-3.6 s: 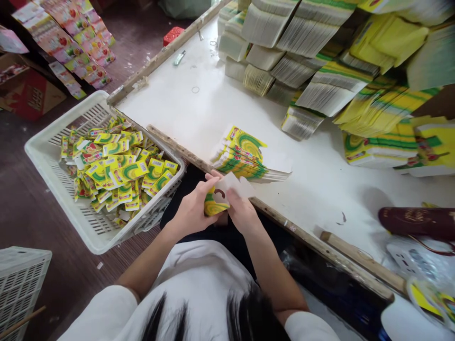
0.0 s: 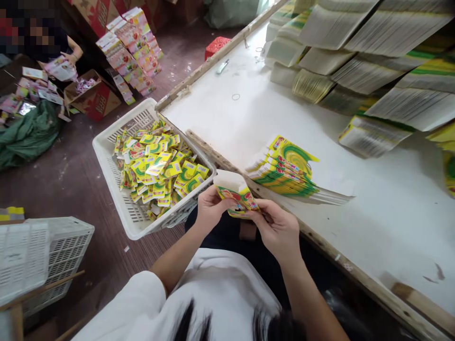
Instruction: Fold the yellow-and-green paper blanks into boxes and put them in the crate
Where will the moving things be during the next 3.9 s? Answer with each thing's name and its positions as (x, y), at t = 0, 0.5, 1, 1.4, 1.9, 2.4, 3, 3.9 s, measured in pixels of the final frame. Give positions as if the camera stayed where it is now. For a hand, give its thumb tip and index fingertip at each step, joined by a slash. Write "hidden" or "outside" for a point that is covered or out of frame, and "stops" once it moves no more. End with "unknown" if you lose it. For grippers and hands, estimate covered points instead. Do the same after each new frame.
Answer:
yellow-and-green paper box: (236, 194) (247, 201) (251, 210) (265, 202) (251, 203) (249, 199) hidden hidden
left hand: (239, 204)/(234, 193) (245, 226)/(245, 188) (250, 217)/(251, 188) (248, 216)/(255, 195) (243, 210)/(242, 186) (246, 210)/(246, 189) (210, 184)/(200, 166) (255, 205)/(253, 192)
right hand: (246, 210)/(243, 202) (254, 219)/(253, 209) (260, 199)/(246, 201) (255, 205)/(248, 192) (259, 207)/(253, 186) (252, 209)/(247, 196) (303, 174)/(309, 158) (300, 181)/(320, 167)

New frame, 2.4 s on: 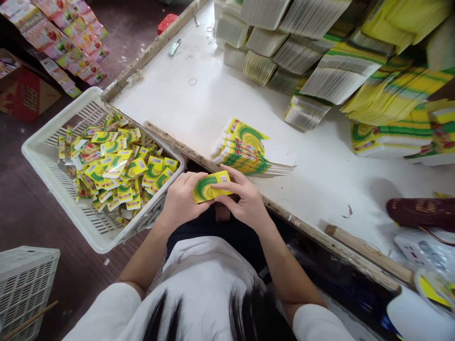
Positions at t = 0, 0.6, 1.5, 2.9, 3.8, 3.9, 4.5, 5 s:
yellow-and-green paper box: (249, 137) (248, 142) (252, 146) (211, 190) (221, 191) (217, 192) (210, 188) (210, 185)
left hand: (213, 198)/(209, 177) (175, 178)/(161, 161) (220, 191)/(218, 179) (216, 211)/(208, 181) (215, 211)/(212, 184) (216, 210)/(211, 182) (208, 200)/(208, 178) (213, 195)/(211, 175)
right hand: (217, 195)/(211, 184) (257, 155)/(260, 139) (255, 161)/(268, 146) (225, 196)/(247, 163) (213, 197)/(213, 175) (211, 199)/(212, 176) (221, 195)/(211, 187) (214, 194)/(207, 172)

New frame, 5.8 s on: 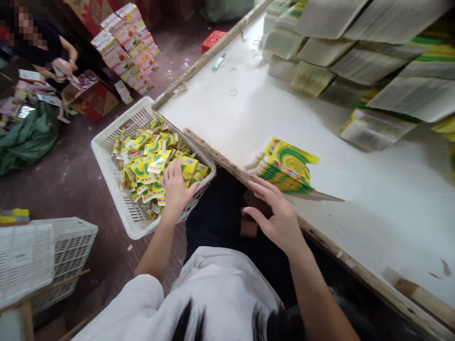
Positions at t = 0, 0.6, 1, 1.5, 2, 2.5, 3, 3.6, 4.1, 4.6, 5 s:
yellow-and-green paper box: (292, 160) (292, 160) (292, 160) (292, 160) (291, 155) (293, 156) (232, 177) (223, 184) (225, 187) (227, 186) (231, 182)
left hand: (199, 182)/(186, 160) (163, 152)/(154, 143) (168, 154)/(160, 143) (170, 193)/(171, 189) (192, 181)/(191, 176) (255, 198)/(257, 185) (221, 168)/(246, 160) (208, 177)/(231, 174) (218, 184)/(238, 180) (216, 178)/(234, 176) (219, 192)/(234, 172)
right hand: (245, 205)/(246, 182) (246, 202)/(241, 190) (240, 202)/(235, 194) (238, 202)/(232, 194) (298, 173)/(303, 162) (304, 177)/(324, 161) (250, 193)/(260, 186) (232, 203)/(243, 195) (233, 202)/(245, 187) (231, 206)/(248, 177) (239, 203)/(240, 185)

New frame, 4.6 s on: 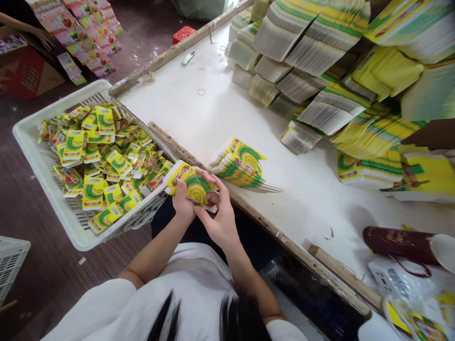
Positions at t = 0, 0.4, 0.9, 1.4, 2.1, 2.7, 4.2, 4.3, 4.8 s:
yellow-and-green paper box: (192, 185) (196, 181) (212, 198) (217, 195) (211, 191) (187, 175) hidden hidden hidden
yellow-and-green paper box: (247, 157) (247, 157) (247, 157) (247, 157) (247, 157) (247, 157) (180, 190) (178, 191) (196, 190)
left hand: (179, 177)/(199, 175) (182, 191)/(199, 171) (188, 221)/(200, 169) (218, 214)/(215, 182) (206, 202)/(207, 182) (191, 190)/(180, 165) (186, 184)/(182, 181) (174, 185)/(177, 179) (185, 183)/(188, 182)
right hand: (196, 205)/(212, 176) (203, 201)/(205, 184) (229, 205)/(211, 203) (223, 196)/(216, 179) (218, 198)/(214, 181) (222, 193)/(235, 166) (195, 207)/(199, 191) (186, 214)/(189, 197) (216, 201)/(214, 201)

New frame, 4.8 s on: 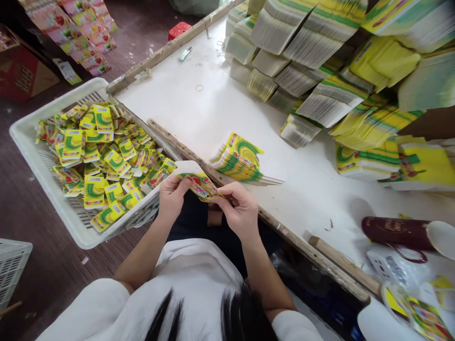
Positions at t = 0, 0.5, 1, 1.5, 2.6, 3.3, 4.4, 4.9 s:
yellow-and-green paper box: (198, 183) (213, 187) (219, 190) (217, 193) (204, 187) (73, 145) stops
yellow-and-green paper box: (245, 151) (245, 151) (245, 151) (245, 151) (245, 151) (239, 157) (212, 189) (210, 193)
left hand: (187, 178)/(190, 177) (213, 206)/(213, 177) (214, 208)/(211, 183) (208, 207)/(213, 188) (203, 197)/(201, 177) (216, 201)/(211, 174) (209, 210)/(208, 178) (215, 204)/(209, 177)
right hand: (218, 195)/(216, 194) (227, 199)/(250, 173) (234, 190)/(209, 180) (206, 191)/(205, 173) (210, 196)/(210, 175) (240, 176)/(256, 164) (212, 206)/(207, 197) (223, 192)/(202, 193)

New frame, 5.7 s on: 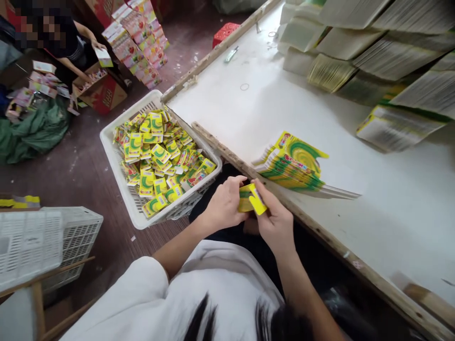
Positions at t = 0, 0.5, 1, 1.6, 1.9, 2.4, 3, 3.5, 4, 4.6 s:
yellow-and-green paper box: (251, 199) (248, 199) (182, 151) hidden hidden hidden hidden hidden hidden hidden
yellow-and-green paper box: (303, 154) (303, 154) (303, 154) (241, 183) (224, 184) (257, 198) (249, 203) (261, 199) (247, 195) (214, 170)
left hand: (246, 210)/(248, 181) (245, 210)/(250, 188) (199, 169)/(174, 145) (246, 188)/(253, 170) (218, 176)/(230, 175) (229, 206)/(239, 171) (257, 216)/(252, 183) (248, 213)/(255, 195) (241, 205)/(243, 186) (214, 183)/(205, 162)
right hand: (259, 203)/(259, 180) (258, 210)/(249, 201) (312, 171)/(326, 154) (255, 201)/(269, 190) (230, 212)/(239, 194) (274, 206)/(263, 201) (261, 196)/(246, 197) (251, 202)/(252, 181) (253, 204)/(245, 188) (278, 187)/(294, 161)

